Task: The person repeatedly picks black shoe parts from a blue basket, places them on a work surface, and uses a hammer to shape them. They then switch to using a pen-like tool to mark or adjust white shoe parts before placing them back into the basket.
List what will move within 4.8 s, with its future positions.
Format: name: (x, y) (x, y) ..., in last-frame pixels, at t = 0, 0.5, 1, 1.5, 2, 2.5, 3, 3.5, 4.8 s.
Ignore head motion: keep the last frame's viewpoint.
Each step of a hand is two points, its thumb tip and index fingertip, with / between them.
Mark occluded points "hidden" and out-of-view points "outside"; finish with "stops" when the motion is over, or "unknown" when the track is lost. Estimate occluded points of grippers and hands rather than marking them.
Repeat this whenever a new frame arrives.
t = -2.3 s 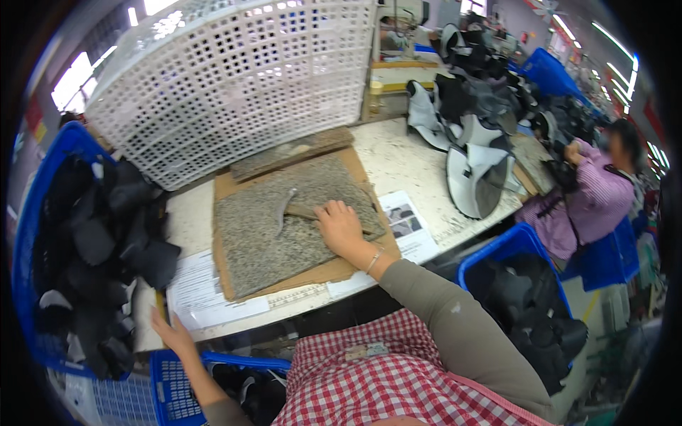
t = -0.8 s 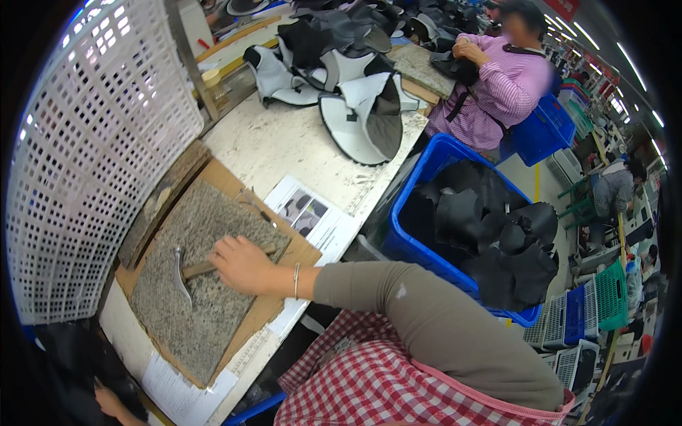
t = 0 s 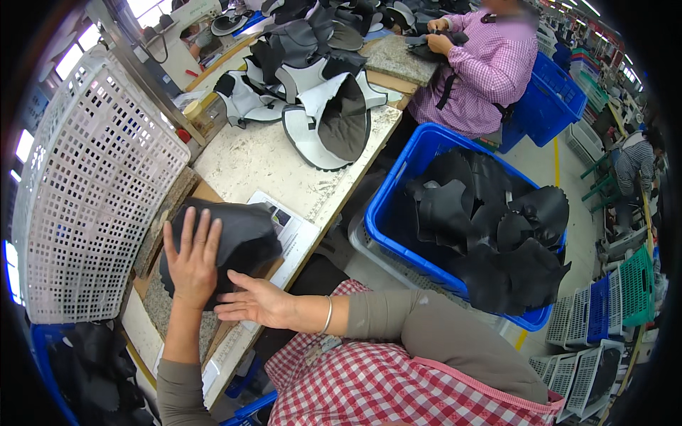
black leather shoe upper: (226, 245) (236, 241) (165, 293) (174, 329) (167, 328) stops
left hand: (207, 246)/(214, 219) (220, 292)/(208, 260) (173, 343)/(143, 322) (178, 341)/(161, 345) (166, 339)/(164, 342) stops
right hand: (233, 268)/(227, 283) (234, 267)/(223, 264) (184, 317)/(179, 317) (201, 278)/(187, 263) (206, 280)/(192, 268) stops

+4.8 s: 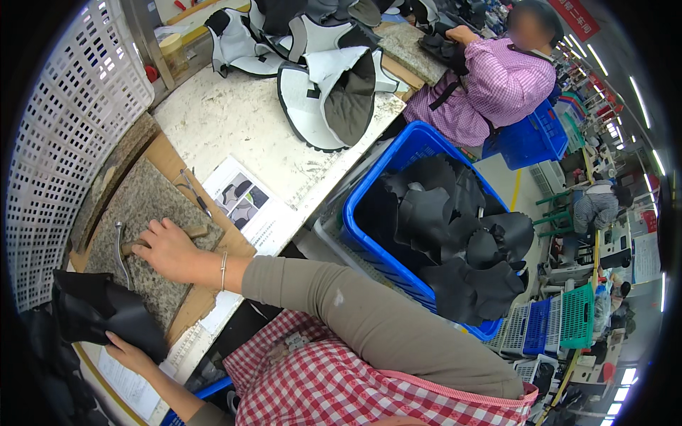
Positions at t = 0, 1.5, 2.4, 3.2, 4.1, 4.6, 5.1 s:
black leather shoe upper: (109, 314) (107, 313) (107, 314) (105, 319) (94, 294) (126, 259) (117, 290)
left hand: (108, 331)/(109, 334) (109, 332)/(108, 335) (106, 330)/(109, 334) (107, 334)/(111, 339) (80, 315)/(77, 309) (124, 302)/(96, 268) (125, 316)/(90, 285)
right hand: (153, 258)/(139, 248) (153, 258)/(140, 248) (151, 260)/(139, 249) (149, 264)/(137, 251) (157, 299)/(140, 280) (125, 270)/(115, 271) (162, 229)/(145, 221)

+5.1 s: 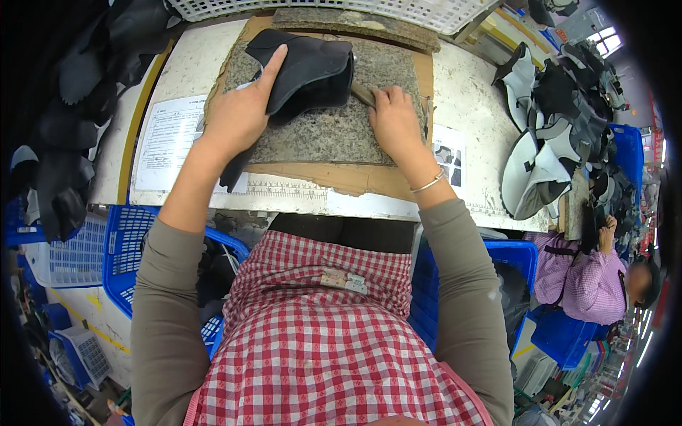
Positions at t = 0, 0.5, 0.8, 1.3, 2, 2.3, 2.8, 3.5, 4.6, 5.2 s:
wooden-handled hammer: (360, 94) (444, 100) (352, 109) (358, 129) (351, 152) (342, 201) (367, 216) (363, 225) (367, 230) (355, 228)
black leather shoe upper: (293, 85) (296, 103) (294, 109) (293, 113) (302, 105) (298, 70) (347, 60) (350, 134) (312, 69) (334, 68)
left hand: (262, 106)/(282, 50) (291, 100)/(297, 61) (295, 108)/(293, 63) (293, 104)/(290, 66) (274, 106)/(289, 66) (296, 35)/(314, 38) (298, 83)/(289, 22) (303, 120)/(306, 87) (238, 107)/(260, 63) (254, 101)/(303, 63)
right hand: (376, 105)/(375, 84) (450, 138)/(447, 147) (366, 136)/(386, 140) (359, 162)/(376, 151) (357, 186)/(366, 185) (345, 236)/(351, 232) (364, 249)/(367, 247) (360, 258)/(363, 253) (366, 265)/(366, 259) (353, 265)/(359, 259)

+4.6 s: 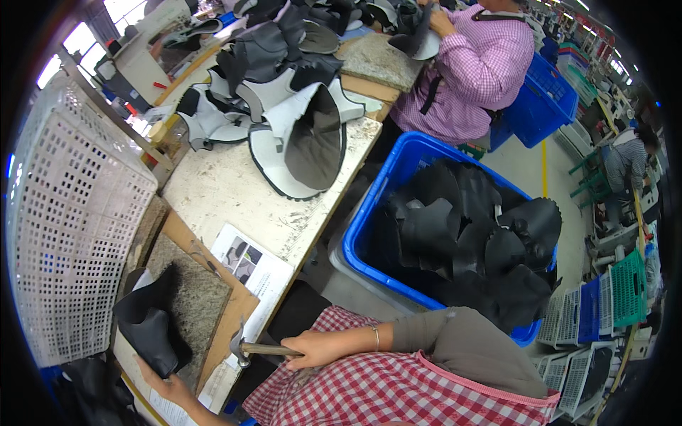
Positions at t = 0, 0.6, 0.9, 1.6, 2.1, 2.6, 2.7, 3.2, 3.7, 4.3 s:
wooden-handled hammer: (266, 349) (258, 359) (226, 344) (171, 327) (185, 317) (188, 301) (183, 294) (185, 301) (183, 305) (210, 306)
black leather shoe upper: (152, 323) (151, 315) (152, 314) (165, 342) (151, 332) outside outside hidden hidden hidden
black leather shoe upper: hidden hidden hidden hidden hidden (98, 394) (98, 394) (101, 376) (135, 422) (160, 347)
left hand: (162, 374)/(138, 356) (159, 367)/(143, 337) (158, 360)/(141, 330) (143, 338)/(138, 326) (155, 349)/(140, 333) outside outside (92, 383)/(91, 390) (138, 424)/(134, 417) (144, 351)/(130, 349)
right hand: (288, 367)/(294, 357) (282, 376)/(289, 364) (256, 360)/(251, 345) (185, 333)/(188, 318) (201, 325)/(203, 311) (205, 306)/(201, 294) (202, 295)/(195, 283) (196, 304)/(193, 294) (194, 307)/(191, 296) (227, 316)/(236, 313)

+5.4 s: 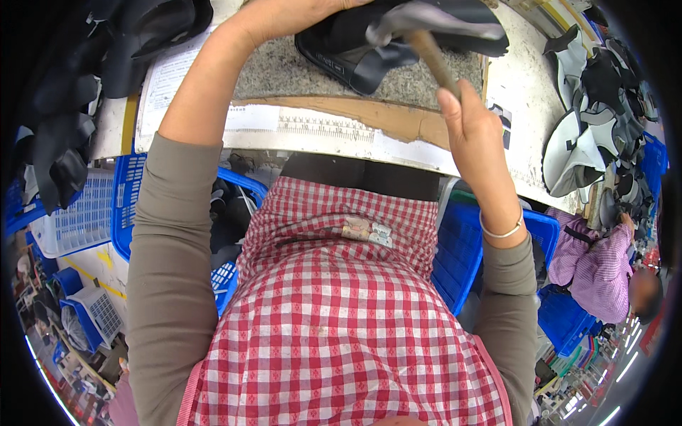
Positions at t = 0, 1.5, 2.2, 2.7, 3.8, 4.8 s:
wooden-handled hammer: (433, 60) (423, 165) (407, 171) (481, 83) (438, 88) (403, 122)
black leather shoe upper: (384, 40) (415, 67) outside (389, 34) (190, 124) hidden
black leather shoe upper: (155, 32) (155, 32) (155, 32) (155, 32) (155, 32) outside
left hand: (370, 1)/outside (330, 33)/outside outside (363, 27)/outside (193, 157)/(155, 120) outside
right hand: (421, 95)/(442, 100) (420, 194)/(416, 191) (407, 205)/(413, 202) (485, 134)/(488, 141) (441, 120)/(447, 124) (400, 149)/(414, 150)

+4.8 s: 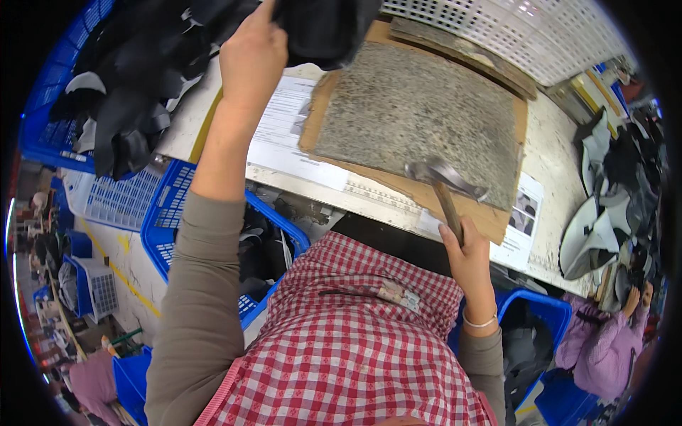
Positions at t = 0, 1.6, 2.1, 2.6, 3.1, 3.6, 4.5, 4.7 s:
wooden-handled hammer: (447, 204) (493, 138) (470, 176) (489, 179) (483, 186) (522, 170) (476, 191) (466, 211)
black leather shoe upper: (320, 27) (448, 115) (455, 100) (438, 138) (488, 133) (441, 138) (448, 137) (314, 177)
left hand: (275, 26)/outside (458, 84)/(454, 73) (415, 68)/(403, 44) (470, 133)/(491, 102) (488, 118)/(523, 115) (447, 137)/(454, 91) (414, 154)/(432, 99) (290, 210)/(275, 160)
right hand: (440, 227)/(451, 230) (486, 161)/(496, 174) (476, 206)/(480, 213) (488, 202)/(494, 213) (479, 210)/(489, 208) (510, 203)/(513, 213) (477, 215)/(483, 216) (471, 232)/(477, 235)

